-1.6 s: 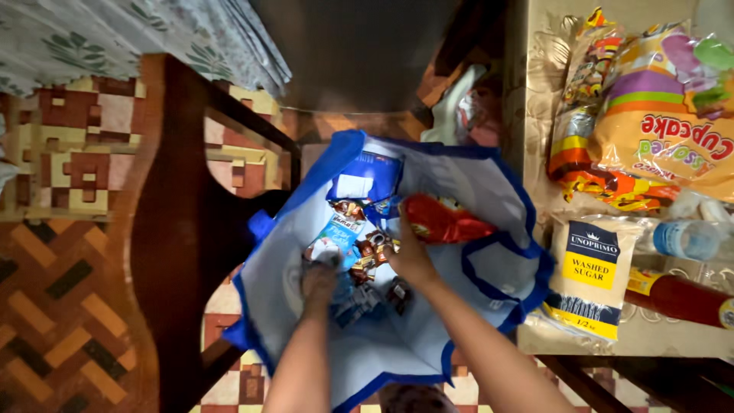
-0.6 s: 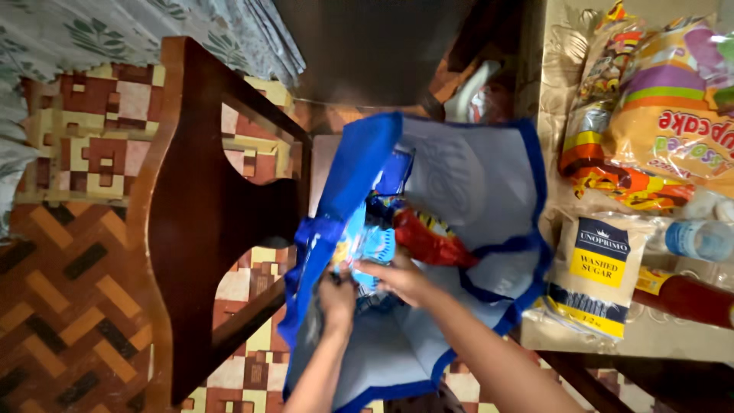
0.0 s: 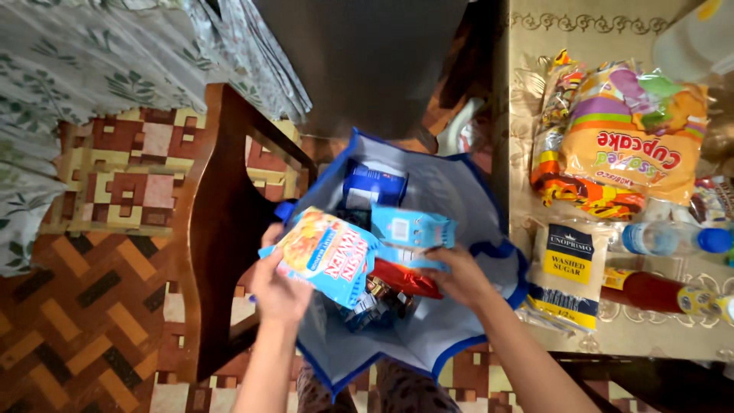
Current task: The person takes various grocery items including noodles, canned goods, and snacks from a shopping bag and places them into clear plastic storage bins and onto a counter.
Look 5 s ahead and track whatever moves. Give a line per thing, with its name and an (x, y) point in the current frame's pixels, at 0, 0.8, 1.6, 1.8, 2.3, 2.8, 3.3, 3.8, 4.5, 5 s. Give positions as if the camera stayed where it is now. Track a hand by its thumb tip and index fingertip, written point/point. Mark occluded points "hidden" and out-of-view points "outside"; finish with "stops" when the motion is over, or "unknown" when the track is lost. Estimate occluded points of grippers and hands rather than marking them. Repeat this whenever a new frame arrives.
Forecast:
light blue Nissin Ramen packet: (327, 255) (377, 262) (388, 276) (406, 293) (369, 234) (385, 253) (172, 328) outside outside outside
light blue Nissin Ramen packet: (413, 233) (355, 242) (368, 255) (372, 275) hidden hidden hidden hidden hidden hidden
left hand: (276, 254)/(283, 227) (354, 241)/(356, 216) (330, 237)/(362, 228) (338, 249)/(360, 241) (357, 241)/(356, 229) (353, 283)/(345, 255) (173, 344)/(189, 303) outside outside outside
right hand: (433, 254)/(426, 243) (418, 249)/(426, 215) (403, 280)/(404, 226) (420, 306)/(419, 219) (412, 250)/(471, 217) (392, 268)/(392, 240) (183, 332)/(201, 285) outside outside outside

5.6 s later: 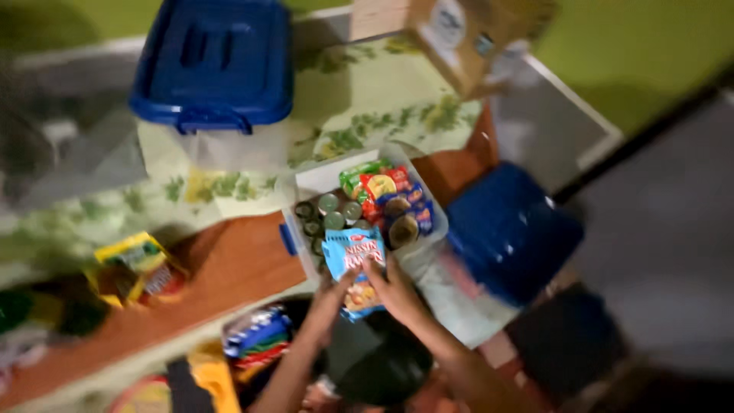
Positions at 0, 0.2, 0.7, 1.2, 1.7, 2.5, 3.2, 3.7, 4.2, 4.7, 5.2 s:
light blue Nissin Ramen packet: (357, 271) (357, 242) (333, 236) (342, 204) (382, 170) (354, 180) (356, 183) (368, 161) (375, 170) (378, 156) (378, 156)
light blue Nissin Ramen packet: hidden hidden hidden hidden hidden (392, 160) (387, 164) (402, 154) stops
red instant noodle packet: (382, 188) (382, 188) (379, 200) (393, 191) (425, 135) stops
left hand: (350, 274)/(351, 266) (353, 241)/(343, 238) (329, 234)/(320, 234) (344, 202)/(329, 203) (391, 186)/(363, 193) (355, 185)/(348, 196) (364, 194)/(335, 176) (365, 174)/(351, 164) (360, 188)/(352, 179) (406, 192)/(392, 168) (402, 180)/(390, 162)
right hand: (370, 263)/(372, 257) (387, 212)/(384, 216) (390, 203)/(381, 187) (390, 191)/(394, 197) (406, 179)/(412, 165) (389, 187)/(385, 167) (383, 187)/(378, 173) (403, 188)/(400, 185) (384, 199)/(381, 177) (412, 196)/(412, 175) (406, 203)/(407, 176)

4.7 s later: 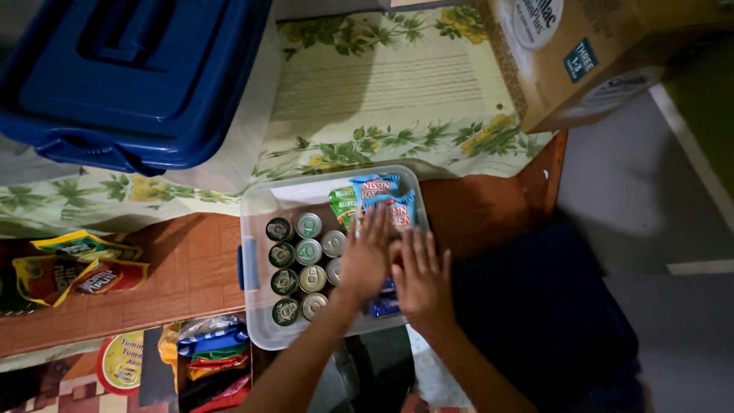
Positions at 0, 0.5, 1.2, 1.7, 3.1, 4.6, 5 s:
left hand: (397, 249)/(388, 212) (399, 228)/(390, 198) (386, 254)/(377, 220) (385, 276)/(364, 238) outside outside outside
right hand: (399, 264)/(409, 232) (394, 263)/(406, 225) (384, 266)/(397, 233) (397, 283)/(413, 249) outside outside outside

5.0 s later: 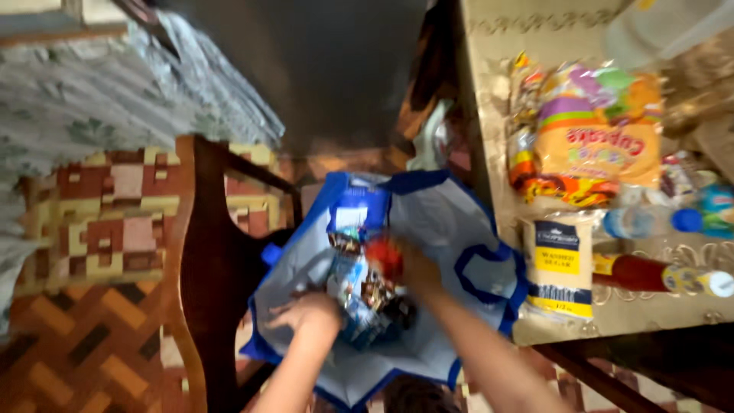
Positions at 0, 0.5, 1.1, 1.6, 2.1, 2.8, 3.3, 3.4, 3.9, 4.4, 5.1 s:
red and blue snack bag: (384, 257) (411, 203) (416, 246) stops
bunch of brown coffee sachets: (388, 301) (388, 301) (386, 287) (395, 284) (402, 283) (398, 292) (414, 295) (416, 299) (411, 294) (418, 288) (434, 281)
left hand: (335, 301)/(309, 282) (366, 297)/(349, 282) (377, 288)/(373, 265) (390, 282)/(381, 257) (396, 291)/(379, 284) (379, 282)/(375, 278) (375, 280)/(375, 274) (379, 285)/(377, 280) (382, 278)/(387, 269) (393, 253)/(393, 251) (356, 237)/(325, 222)
right hand: (386, 279)/(394, 235) (404, 221)/(413, 190) (392, 272)/(386, 257) (395, 274)/(394, 265) (413, 267)/(415, 260) (411, 304)/(403, 281) (410, 296)/(402, 275) (412, 295)/(420, 247) (415, 290)/(402, 267) (426, 291)/(410, 260) (440, 273)/(433, 248)

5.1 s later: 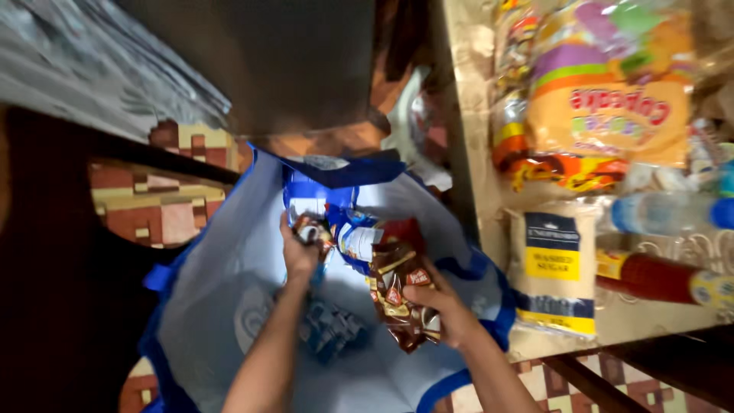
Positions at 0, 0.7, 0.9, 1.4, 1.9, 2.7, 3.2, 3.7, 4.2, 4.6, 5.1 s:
bunch of brown coffee sachets: (405, 294) (524, 322) (542, 321) (575, 270) (588, 224) (594, 237) stops
small brown coffee sachet pack: (311, 232) (495, 280) (529, 265) hidden hidden hidden hidden hidden hidden hidden hidden
strip of blue milk powder sachets: (330, 330) (330, 330) (330, 330) (330, 330) (330, 330) (330, 330) (329, 326) (350, 330) (338, 328) outside outside
left hand: (317, 236)/(278, 219) (502, 292)/(489, 245) (533, 282)/(501, 247) (603, 225)/(602, 190) (574, 208)/(570, 171) (418, 241)/(424, 218) (319, 334)/(309, 326) (334, 291)/(318, 278) (309, 251)/(317, 261) outside/(303, 377) outside
right hand: (408, 291)/(402, 255) (613, 382)/(549, 314) (607, 368)/(587, 304) (580, 340)/(645, 279) (599, 318)/(637, 272) (454, 319)/(447, 300) (355, 318)/(354, 312) (381, 320)/(374, 293) (367, 330)/(350, 310) outside outside

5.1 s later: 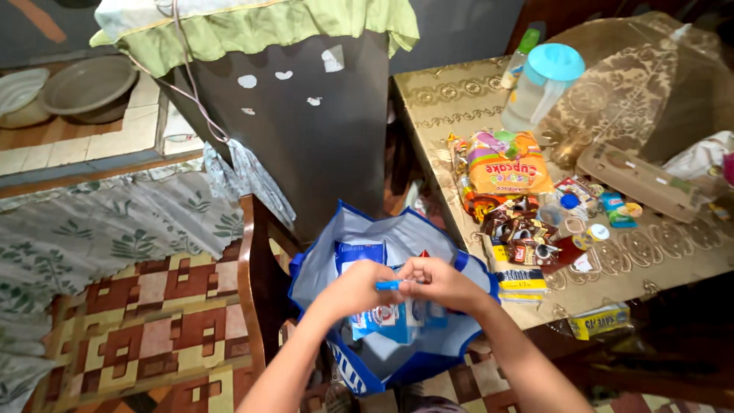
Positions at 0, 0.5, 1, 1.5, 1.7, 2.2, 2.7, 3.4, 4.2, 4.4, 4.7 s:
strip of blue milk powder sachets: (393, 312) (389, 308) (374, 321) (355, 300) (349, 280) (369, 274) (388, 291) (381, 279) (373, 281) (369, 273) (304, 263)
left hand: (401, 303)/(396, 292) (394, 277)/(391, 277) (385, 330)/(372, 316) (366, 296)/(361, 295) (364, 269)/(361, 270) (375, 263)/(366, 263) (403, 268)/(407, 238) (386, 247)/(389, 249) (376, 274)/(365, 264) (372, 264)/(361, 252) (326, 246)/(325, 240)
right hand: (402, 288)/(398, 286) (402, 278)/(404, 276) (405, 326)/(402, 320) (417, 287)/(423, 288) (425, 276)/(423, 271) (417, 264)/(413, 270) (406, 257)/(407, 260) (406, 249)/(405, 245) (400, 290)/(404, 284) (399, 278)/(405, 272) (422, 244)/(424, 239)

